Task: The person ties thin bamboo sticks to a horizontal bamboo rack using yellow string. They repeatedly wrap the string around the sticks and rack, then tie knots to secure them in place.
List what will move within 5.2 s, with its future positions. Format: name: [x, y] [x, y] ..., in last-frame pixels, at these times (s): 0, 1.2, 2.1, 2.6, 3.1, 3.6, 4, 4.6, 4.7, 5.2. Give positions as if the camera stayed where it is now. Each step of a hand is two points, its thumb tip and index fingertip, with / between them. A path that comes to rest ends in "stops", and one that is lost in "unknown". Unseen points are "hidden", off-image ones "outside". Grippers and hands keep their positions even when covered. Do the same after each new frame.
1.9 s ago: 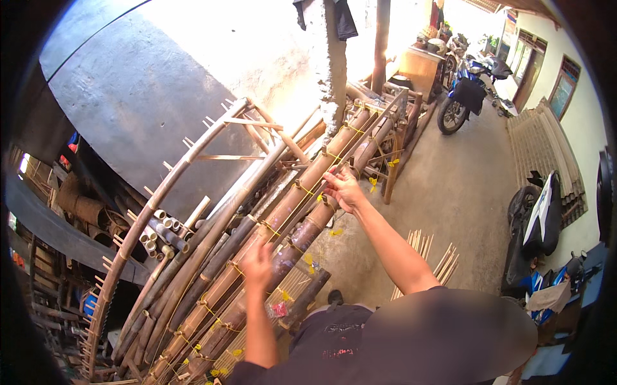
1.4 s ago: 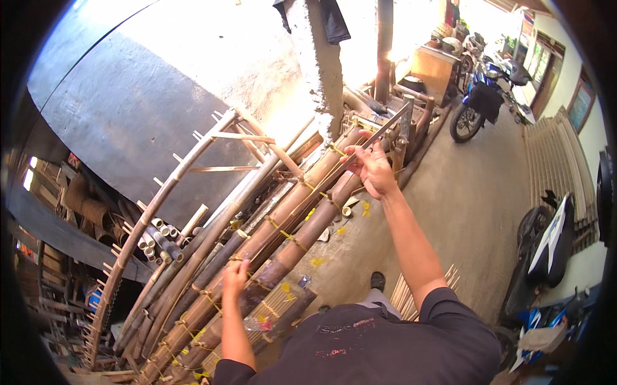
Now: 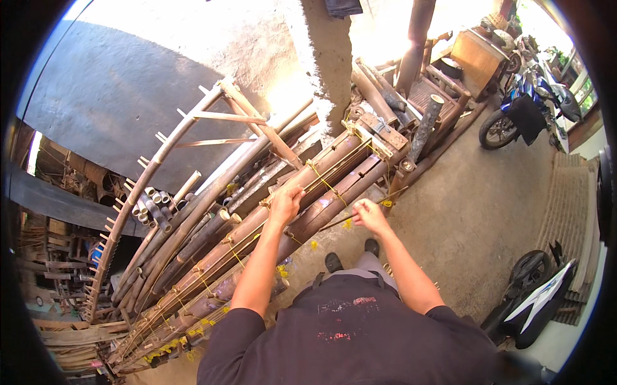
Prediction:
long thin bamboo stick: [262, 227] [278, 214] [294, 206] [306, 198] [310, 192] [310, 194] [291, 207] [240, 252] stops
yellow string bundle: [387, 203] hidden [377, 206] [262, 148] [310, 147] [312, 126] [313, 107] [336, 149] [341, 157] [341, 157]
yellow string bundle: hidden hidden [371, 111] [371, 111] [364, 115] [401, 183] [359, 209] [384, 202] stops
yellow string bundle: [314, 244] hidden hidden hidden hidden hidden hidden hidden [317, 231] [236, 204]
left hand: [302, 194]/[301, 191] [320, 184]/[320, 186] [345, 148]/[341, 151] [360, 157]/[356, 158] [360, 154]/[359, 157] [361, 153]/[361, 158] [331, 112]/[334, 116] [279, 228]/[273, 222] [283, 227]/[276, 219] [276, 220]/[279, 222]
right hand: [355, 204]/[354, 207] [293, 147]/[300, 154] [382, 188]/[379, 185] [325, 134]/[325, 136] [341, 137]/[343, 135] [378, 166]/[385, 169] [379, 204]/[385, 209] [307, 226]/[301, 230] [271, 216]/[267, 220] [281, 255]/[294, 256]

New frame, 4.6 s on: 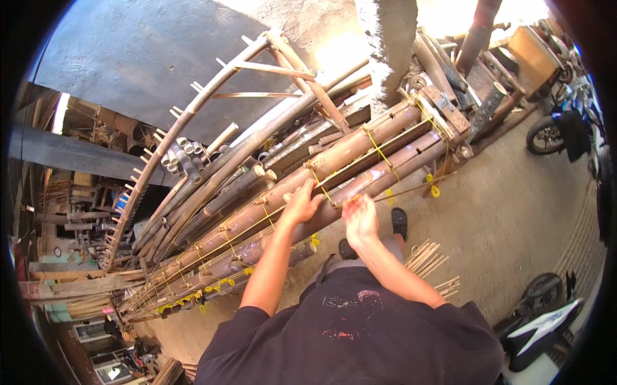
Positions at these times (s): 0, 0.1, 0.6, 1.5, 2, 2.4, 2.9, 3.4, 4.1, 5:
long thin bamboo stick: [274, 216] [271, 215] [272, 214] [233, 240] [237, 234] [206, 255] [205, 254] [205, 253] [195, 266] [202, 257]
yellow string bundle: hidden [370, 212] [276, 163] [303, 191] [303, 191] hidden hidden hidden hidden hidden
yellow string bundle: hidden hidden hidden [223, 146] [224, 188] [226, 216] hidden hidden hidden hidden
yellow string bundle: hidden hidden hidden hidden hidden hidden [165, 215] [216, 214] hidden hidden
yellow string bundle: hidden hidden hidden hidden hidden hidden hidden hidden [227, 274] [204, 241]
left hand: [321, 193]/[315, 186] [324, 192]/[318, 183] [318, 184]/[321, 186] [279, 213]/[276, 205] [270, 206]/[275, 207] [259, 178]/[256, 169] [239, 231]/[242, 228] [225, 215]/[232, 217] [213, 251]/[214, 247] [206, 222]/[210, 223]
right hand: [353, 198]/[346, 200] [316, 181]/[310, 184] [320, 226]/[334, 228] [232, 207]/[235, 209] [274, 261]/[287, 263] [260, 273]/[261, 267] [210, 212]/[221, 210] [236, 275]/[247, 277] [191, 254]/[190, 259] [190, 280]/[198, 279]

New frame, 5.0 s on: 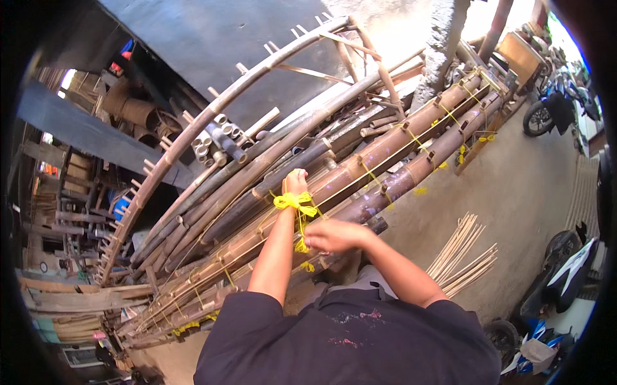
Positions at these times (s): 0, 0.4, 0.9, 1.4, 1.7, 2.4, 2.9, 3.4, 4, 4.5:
yellow string bundle: [292, 201] [270, 212] [265, 228] [253, 231] [258, 228] [258, 227] [268, 221] [258, 237] [256, 238] [248, 232]
yellow string bundle: [302, 243] [292, 225] [279, 231] [289, 231] [283, 235] [309, 226] [282, 242] [287, 260] [302, 276] [281, 276]
left hand: [303, 172]/[305, 175] [264, 235]/[270, 231] [299, 240]/[299, 229] [285, 247]/[292, 228] [278, 240]/[281, 236] [256, 243]/[259, 242] [264, 240]/[277, 230] [281, 261]/[283, 241] [267, 279]/[277, 268] [211, 233]/[217, 222]
right hand: [307, 236]/[314, 238] [283, 183]/[286, 190] [296, 222]/[299, 222] [302, 251]/[301, 254] [298, 236]/[299, 237] [329, 216]/[327, 221] [294, 258]/[294, 258] [291, 249]/[290, 254] [316, 255]/[318, 252] [267, 244]/[270, 236]

